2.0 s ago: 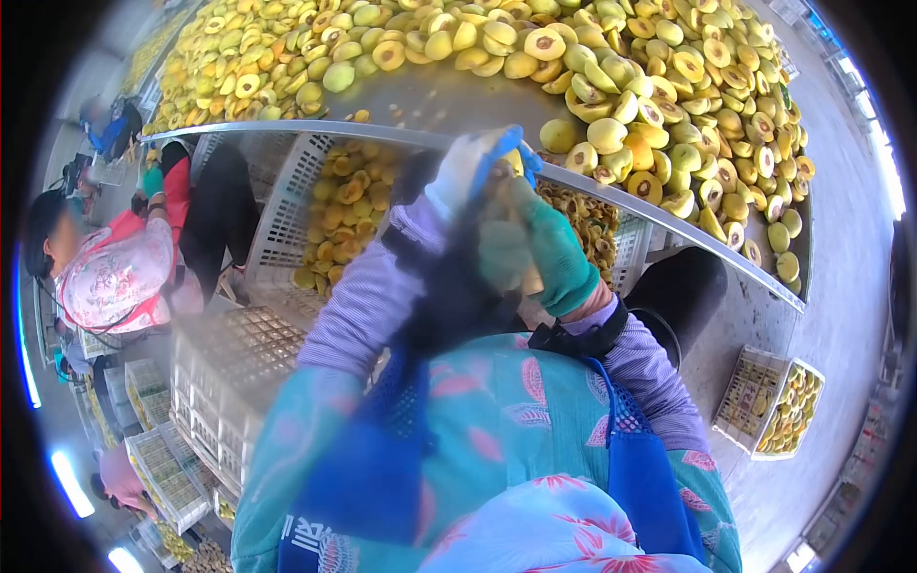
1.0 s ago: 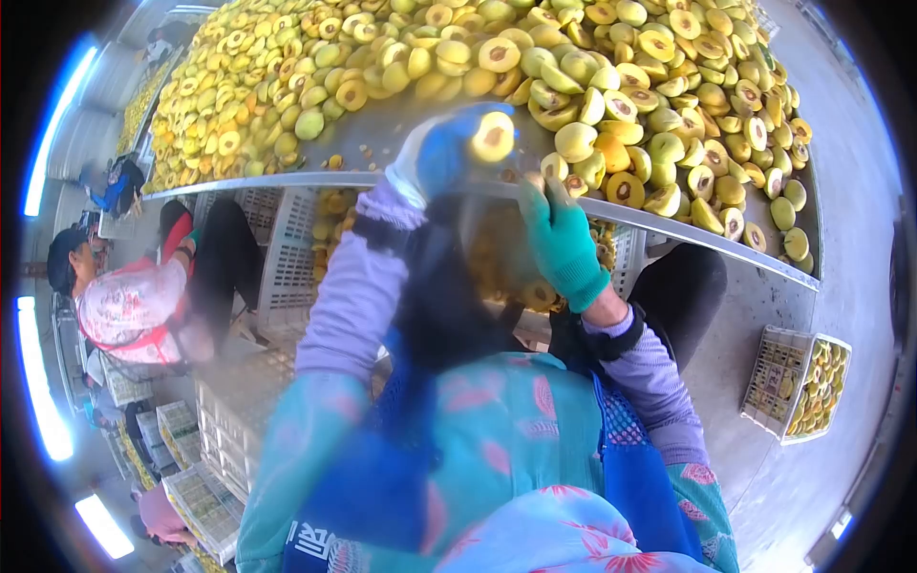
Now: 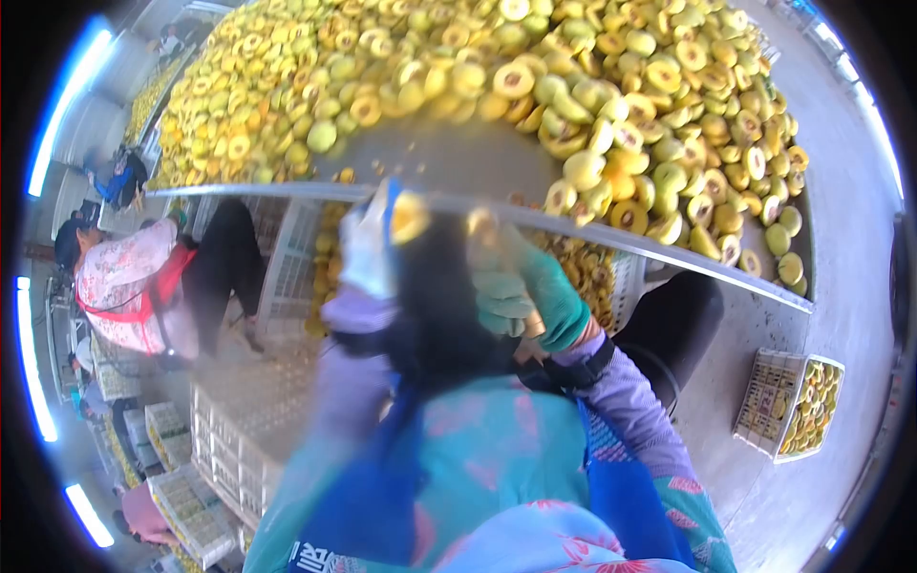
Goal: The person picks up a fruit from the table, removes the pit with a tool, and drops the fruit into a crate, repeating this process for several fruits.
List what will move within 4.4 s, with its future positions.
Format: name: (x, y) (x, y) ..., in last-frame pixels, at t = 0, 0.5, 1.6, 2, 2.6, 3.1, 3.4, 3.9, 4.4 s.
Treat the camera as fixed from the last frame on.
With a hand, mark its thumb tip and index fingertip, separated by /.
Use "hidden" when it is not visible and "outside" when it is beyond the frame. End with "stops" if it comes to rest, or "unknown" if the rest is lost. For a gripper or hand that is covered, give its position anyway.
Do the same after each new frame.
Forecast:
wooden-handled pitting tool: (509, 279) hidden (523, 244) (526, 251) (519, 250) (512, 251) (516, 277) (526, 293) (514, 294)
yellow peach half: hidden hidden (481, 215) (503, 203) (516, 208) (519, 204) (533, 210) (533, 233) (514, 237)
left hand: (392, 189)/(404, 191) (678, 199)/(688, 187) (478, 210)/(488, 182) (503, 203)/(513, 185) (532, 209)/(529, 191) (514, 193)/(522, 178) (534, 202)/(543, 184) (544, 218)/(563, 222) (515, 203)/(536, 219)
right hand: (512, 225)/(490, 253) (733, 208)/(732, 206) (509, 233)/(518, 222) (517, 244)/(526, 228) (517, 245)/(515, 228) (512, 240)/(502, 238) (528, 235)/(500, 246) (534, 245)/(508, 268) (513, 246)/(495, 288)

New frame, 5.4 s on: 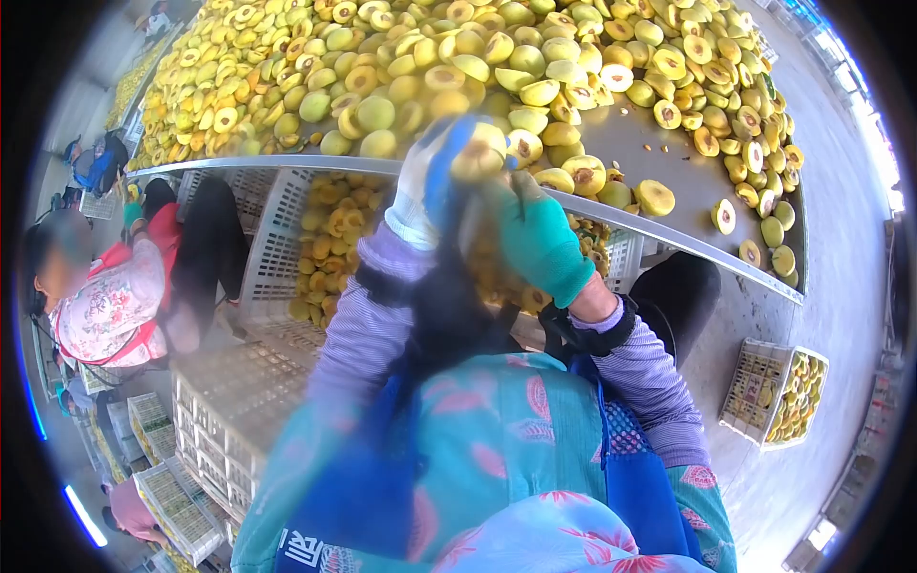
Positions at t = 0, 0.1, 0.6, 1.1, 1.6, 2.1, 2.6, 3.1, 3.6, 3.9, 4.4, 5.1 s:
wooden-handled pitting tool: (504, 203) (504, 204) (496, 227) (514, 240) (528, 251) (547, 267) (522, 253) (502, 230) (492, 259) (511, 268) (535, 269) (501, 212)
yellow peach half: (480, 152) (486, 155) (504, 156) (525, 168) (547, 191) (408, 192) hidden hidden hidden hidden hidden hidden
yellow peach half: (378, 145) (378, 145) (378, 145) (378, 145) (378, 145) (378, 145) (379, 124) (490, 178) (500, 184) (506, 196) (365, 183) hidden
yellow peach half: hidden hidden (433, 150) (433, 150) (433, 150) (433, 150) (433, 150) (433, 150) (433, 150) (433, 150) (433, 150) (471, 167)
left hand: (487, 159)/(496, 135) (494, 163)/(500, 135) (500, 154)/(505, 127) (533, 159)/(539, 146) (561, 157)/(565, 158) (412, 185)/(397, 149) (376, 125)/(393, 117) (505, 184)/(496, 157) (500, 180)/(507, 165) (503, 185)/(518, 180) (372, 159)/(361, 146) (486, 177)/(481, 143)
right hand: (496, 206)/(498, 182) (499, 213)/(495, 189) (488, 214)/(492, 181) (533, 182)/(501, 221) (544, 202)/(519, 232) (552, 220)/(535, 250) (511, 223)/(497, 229) (491, 211)/(492, 215) (489, 216)/(476, 232) (513, 208)/(490, 245) (536, 223)/(513, 248) (490, 202)/(500, 199)

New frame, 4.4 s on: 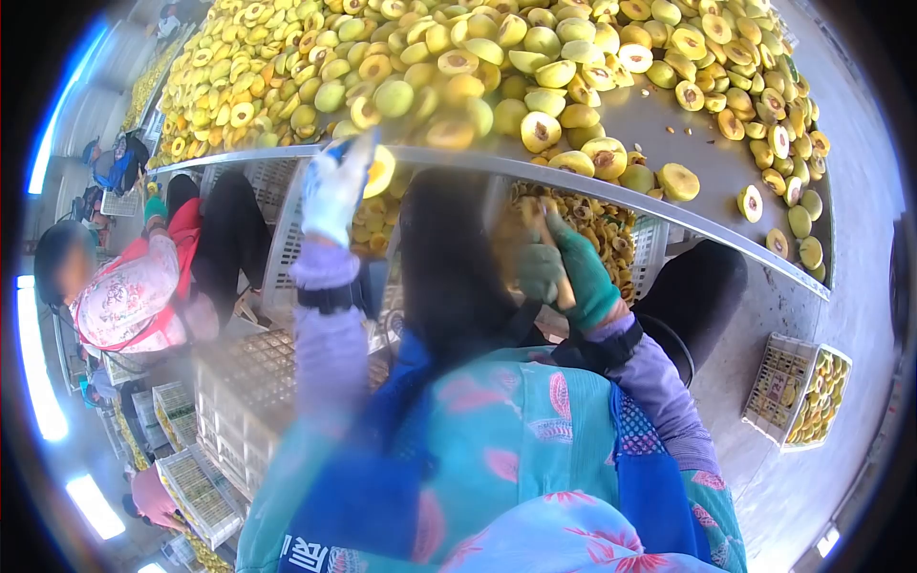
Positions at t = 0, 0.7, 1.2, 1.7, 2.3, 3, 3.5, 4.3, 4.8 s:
wooden-handled pitting tool: (552, 255) (514, 196) (515, 200) (507, 231) (541, 222) (521, 236) (542, 243) (547, 244) (518, 185)
yellow peach half: (450, 133) (482, 150) (508, 151) (521, 155) (520, 173) (542, 170) (558, 173) hidden hidden
yellow peach half: hidden hidden hidden hidden hidden hidden hidden (402, 85) (501, 133)
left hand: (382, 146)/(372, 133) (498, 160)/(492, 125) (503, 130)/(500, 119) (515, 136)/(523, 129) (515, 175)/(529, 158) (547, 144)/(542, 154) (563, 149)/(573, 156) (405, 86)/(402, 69) (514, 136)/(502, 100)
right hand: (553, 207)/(529, 233) (502, 185)/(512, 182) (506, 181)/(510, 184) (490, 213)/(494, 184) (524, 187)/(507, 205) (506, 217)/(513, 194) (551, 191)/(536, 224) (551, 200)/(530, 218) (505, 165)/(511, 172)

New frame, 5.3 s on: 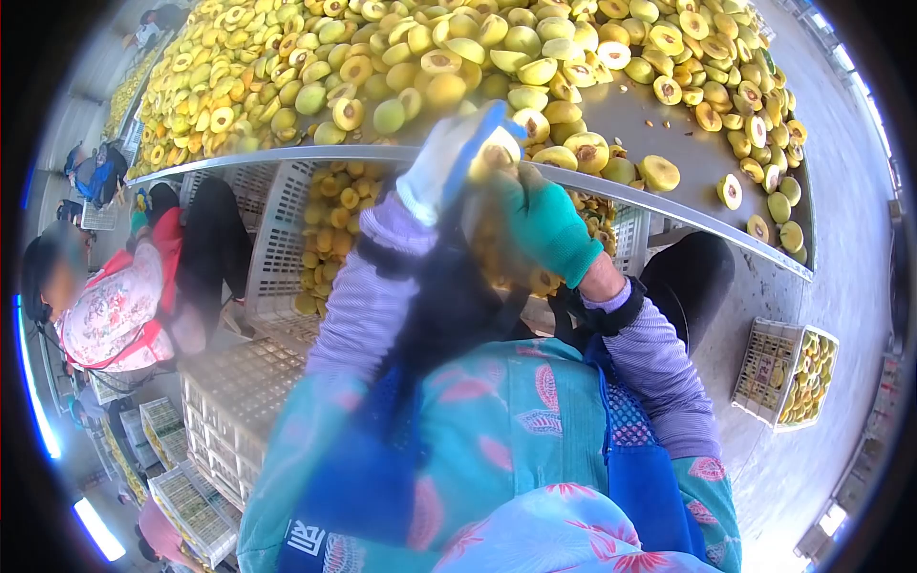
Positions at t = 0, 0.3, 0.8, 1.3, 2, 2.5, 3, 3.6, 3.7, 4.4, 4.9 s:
wooden-handled pitting tool: (507, 193) (506, 214) (516, 241) (524, 244) (487, 194) (490, 230) (534, 262) (492, 182) (498, 189) (486, 205) (486, 237)
yellow peach half: (496, 150) (500, 152) (508, 167) (364, 174) hidden hidden hidden hidden hidden hidden hidden
yellow peach half: hidden hidden hidden hidden (474, 145) (494, 162) hidden hidden hidden hidden hidden
yellow peach half: hidden hidden hidden hidden hidden hidden hidden (468, 144) (463, 150) (466, 159) (482, 173)
left hand: (506, 152)/(505, 109) (497, 150)/(501, 115) (511, 170)/(509, 126) (358, 141)/(369, 142) (482, 151)/(481, 126) (486, 139)/(492, 129) (368, 128)/(350, 122) (464, 152)/(480, 116) (474, 162)/(472, 120) (493, 152)/(475, 130) (493, 155)/(479, 120)
right hand: (501, 190)/(502, 175) (487, 207)/(482, 183) (505, 179)/(507, 225) (529, 198)/(512, 226) (478, 183)/(478, 189) (475, 209)/(474, 208) (534, 229)/(520, 244) (474, 197)/(475, 154) (483, 199)/(479, 166) (477, 193)/(475, 190) (468, 226)/(463, 224)

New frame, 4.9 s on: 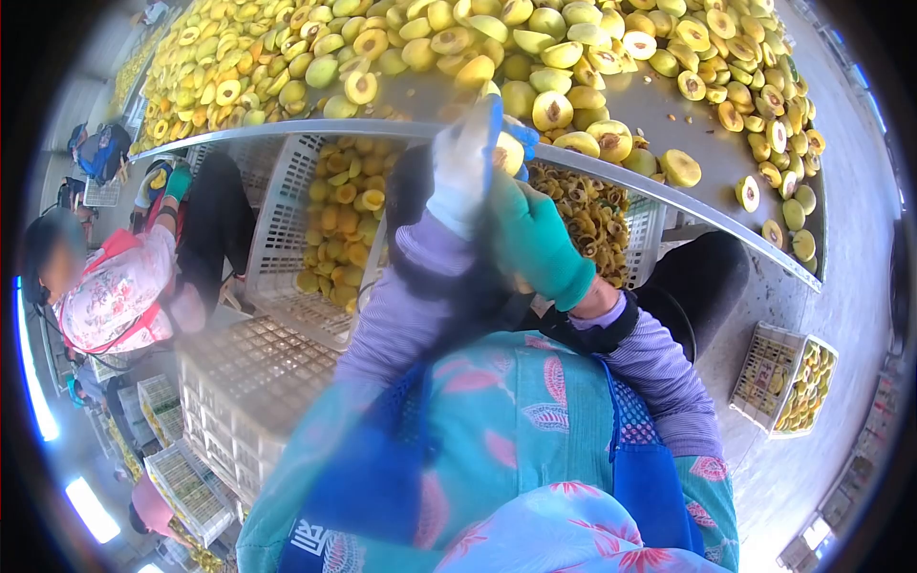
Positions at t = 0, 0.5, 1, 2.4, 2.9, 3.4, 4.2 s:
wooden-handled pitting tool: (504, 222) (498, 226) (537, 220) (524, 219) (542, 232) (516, 184) (514, 216)
yellow peach half: (507, 153) (461, 149) hidden hidden hidden hidden hidden
yellow peach half: (361, 87) (361, 87) (373, 73) (515, 153) hidden hidden hidden
yellow peach half: (341, 107) (341, 107) (341, 107) (341, 107) (342, 99) (511, 133) (539, 147)
left hand: (520, 135)/(506, 97) (446, 126)/(469, 123) (386, 74)/(372, 55) (508, 115)/(531, 134) (361, 105)/(350, 94) (516, 132)/(521, 108) (540, 133)/(538, 127)
right hand: (486, 209)/(481, 207) (499, 166)/(496, 214) (536, 177)/(525, 207) (523, 163)/(520, 200) (548, 185)/(530, 217) (504, 164)/(504, 180) (502, 195)/(502, 174)

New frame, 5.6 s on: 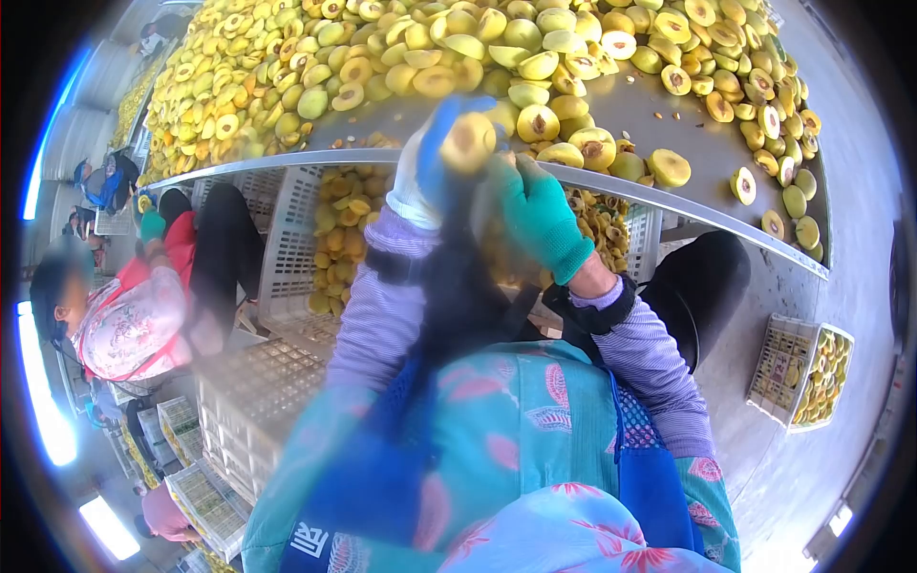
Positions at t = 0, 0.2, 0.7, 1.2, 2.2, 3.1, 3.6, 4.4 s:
wooden-handled pitting tool: (510, 183) (503, 191) (503, 212) (501, 271) (503, 201) (505, 228) (510, 225) (510, 244)
yellow peach half: (467, 140) (476, 149) (505, 161) (474, 178) hidden hidden hidden hidden
yellow peach half: hidden hidden hidden hidden (503, 150) (516, 168) (507, 181) (525, 176)
left hand: (469, 114)/(484, 108) (482, 132)/(486, 114) (516, 165)/(525, 132) (441, 142)/(479, 151) (504, 150)/(508, 127) (510, 150)/(512, 140) (513, 180)/(522, 164) (522, 172)/(529, 145)
right hand: (491, 187)/(484, 170) (494, 183)/(489, 173) (498, 197)/(491, 198) (503, 206)/(507, 268) (494, 202)/(487, 178) (490, 217)/(490, 198) (498, 217)/(490, 213) (510, 201)/(491, 221)

